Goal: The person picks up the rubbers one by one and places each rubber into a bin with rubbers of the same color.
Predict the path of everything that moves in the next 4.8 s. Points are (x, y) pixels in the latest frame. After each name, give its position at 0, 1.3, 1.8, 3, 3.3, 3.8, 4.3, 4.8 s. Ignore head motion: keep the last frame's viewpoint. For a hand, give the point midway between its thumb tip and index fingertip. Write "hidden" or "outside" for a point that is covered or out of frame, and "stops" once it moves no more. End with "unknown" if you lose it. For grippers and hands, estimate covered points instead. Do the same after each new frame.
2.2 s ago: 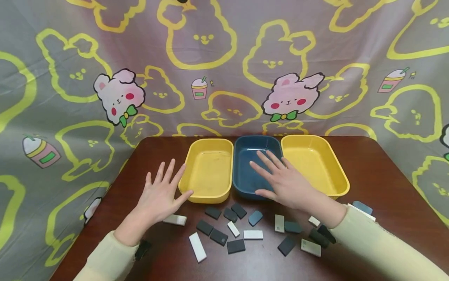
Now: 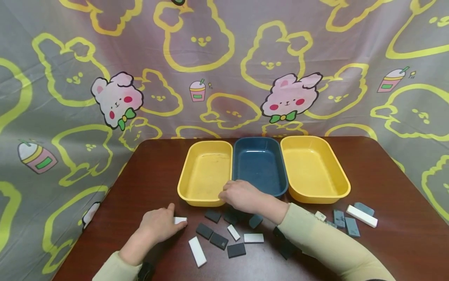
white rectangular eraser: (178, 221) (165, 186) (189, 158) (202, 163) stops
left hand: (177, 217) (164, 187) (190, 159) (200, 165) (200, 165) (200, 165) (205, 155) (187, 182)

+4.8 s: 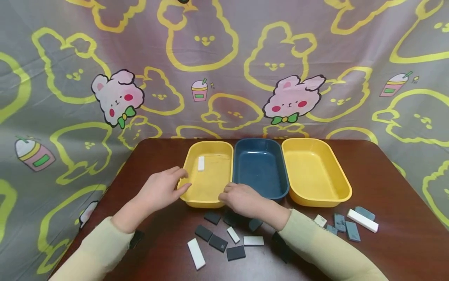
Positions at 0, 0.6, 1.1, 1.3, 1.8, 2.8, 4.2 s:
white rectangular eraser: (196, 254) (196, 254) (197, 252) (197, 250) (193, 248) (195, 204) (214, 160)
left hand: (188, 183) (197, 244) (199, 255) (199, 255) (195, 254) (195, 208) (210, 165)

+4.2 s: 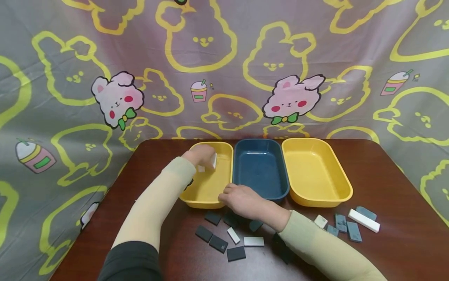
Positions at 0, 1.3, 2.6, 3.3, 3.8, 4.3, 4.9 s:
left hand: (210, 166) (200, 155) (198, 236) (202, 237) (204, 237) (199, 233) (196, 235)
right hand: (223, 204) (224, 196) (276, 203) stops

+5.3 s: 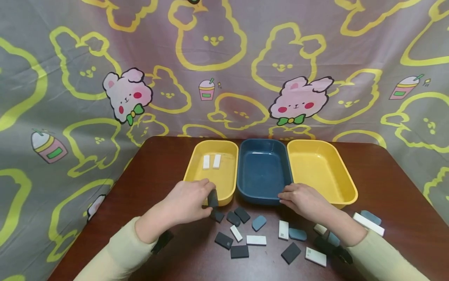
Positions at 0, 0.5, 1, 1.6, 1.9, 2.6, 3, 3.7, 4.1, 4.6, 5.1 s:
black rectangular eraser: (213, 198) (234, 160) (249, 146) (251, 159) stops
left hand: (212, 202) (234, 163) (249, 149) (249, 156) (249, 156) (250, 158) (247, 159) (215, 159) (192, 183) (205, 212) (215, 222)

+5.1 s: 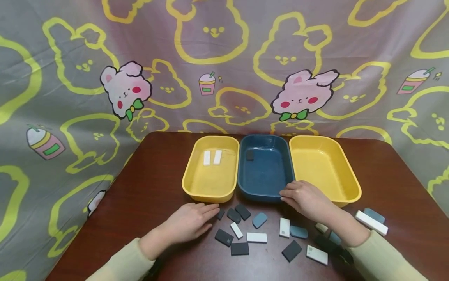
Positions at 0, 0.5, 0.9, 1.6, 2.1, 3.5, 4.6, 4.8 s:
black rectangular eraser: (218, 213) (218, 214) (213, 221) (209, 224) (208, 224) (245, 153) hidden hidden
left hand: (215, 219) (215, 220) (211, 222) (210, 228) (209, 227) (249, 156) (268, 155) (268, 156)

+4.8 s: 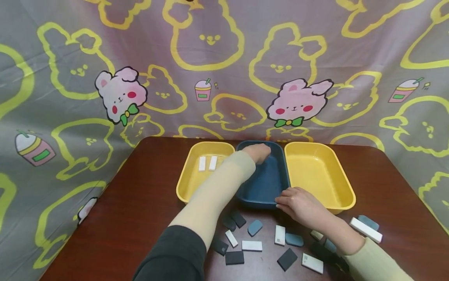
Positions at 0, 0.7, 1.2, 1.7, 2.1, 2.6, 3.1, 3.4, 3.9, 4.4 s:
left hand: (263, 162) (262, 164) (259, 159) (257, 155) (245, 151) (228, 173) (219, 230) (219, 243) (221, 248) (216, 249)

